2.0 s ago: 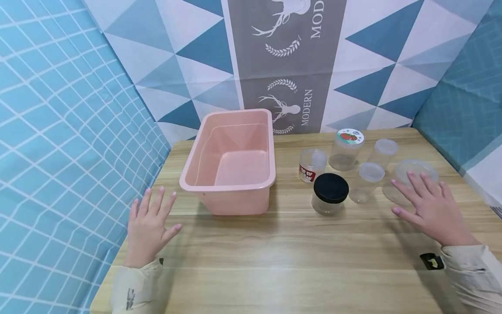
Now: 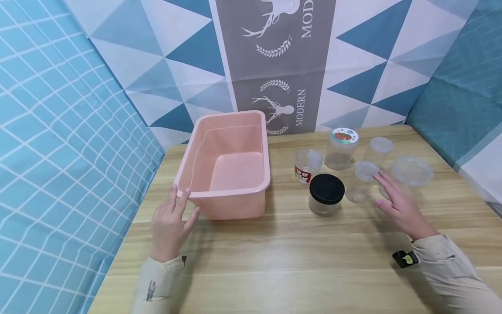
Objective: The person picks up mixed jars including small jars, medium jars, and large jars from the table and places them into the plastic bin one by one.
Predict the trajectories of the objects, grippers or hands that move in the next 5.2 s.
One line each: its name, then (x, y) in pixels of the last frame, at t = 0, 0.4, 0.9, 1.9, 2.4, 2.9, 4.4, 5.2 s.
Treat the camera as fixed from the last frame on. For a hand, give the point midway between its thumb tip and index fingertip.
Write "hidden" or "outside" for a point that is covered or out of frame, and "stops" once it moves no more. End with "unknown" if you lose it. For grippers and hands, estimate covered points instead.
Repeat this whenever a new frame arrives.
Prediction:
right hand: (371, 186) (357, 189) (361, 180) (368, 172) (366, 171) (365, 171) (361, 164) (364, 159)

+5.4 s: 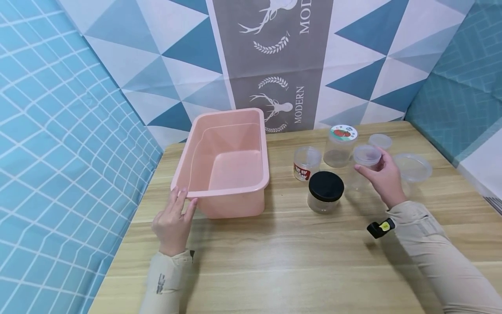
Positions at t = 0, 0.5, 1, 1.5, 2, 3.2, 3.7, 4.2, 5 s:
small clear jar with translucent lid: (362, 168) (362, 166) (363, 164) (362, 160) (354, 159) (339, 151) (335, 145) (326, 138) (292, 148)
right hand: (364, 154) (363, 150) (361, 149) (353, 147) (343, 147) (326, 140) (321, 134) (312, 128) (277, 144)

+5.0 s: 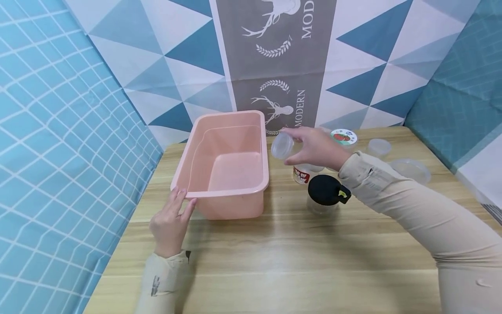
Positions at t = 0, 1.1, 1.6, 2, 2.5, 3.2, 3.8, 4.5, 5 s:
small clear jar with translucent lid: (293, 151) (271, 146) (256, 145) (240, 139) (230, 136) (215, 131) (216, 149) (219, 159) (218, 163)
right hand: (278, 147) (257, 145) (243, 144) (227, 139) (216, 136) (202, 132) (206, 153) (210, 164) (209, 169)

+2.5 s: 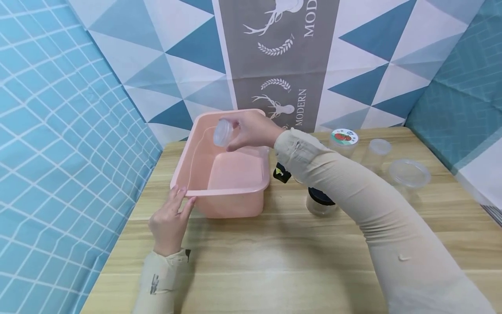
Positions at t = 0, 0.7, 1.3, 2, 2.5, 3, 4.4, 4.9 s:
small clear jar with translucent lid: (231, 135) (216, 129) (217, 148) (219, 158) (218, 162) (219, 163) (226, 183) (226, 183)
right hand: (217, 135) (203, 130) (207, 152) (211, 163) (210, 168) (210, 169) (215, 163) (223, 167)

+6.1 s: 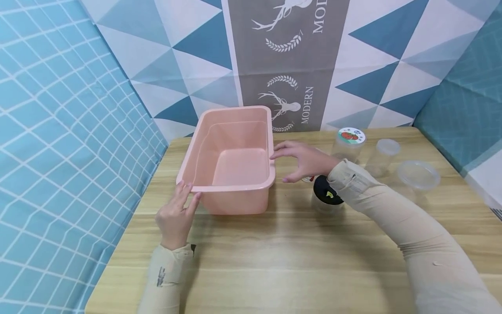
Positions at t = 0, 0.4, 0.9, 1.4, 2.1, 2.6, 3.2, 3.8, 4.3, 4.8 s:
clear jar with black lid: (327, 194) (327, 194) (327, 194) (327, 194) (327, 194) (335, 196) (336, 199) (338, 200) (336, 198) (333, 195)
right hand: (273, 171) (285, 175) (313, 186) (334, 179) (336, 187) (336, 188) (334, 194) (330, 192) stops

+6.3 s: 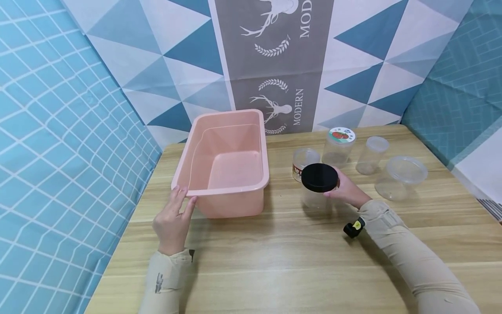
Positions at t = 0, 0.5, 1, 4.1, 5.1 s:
clear jar with black lid: (318, 186) (319, 185) (319, 183) (314, 165) (312, 162)
right hand: (320, 180) (320, 179) (320, 177) (314, 155) (311, 154)

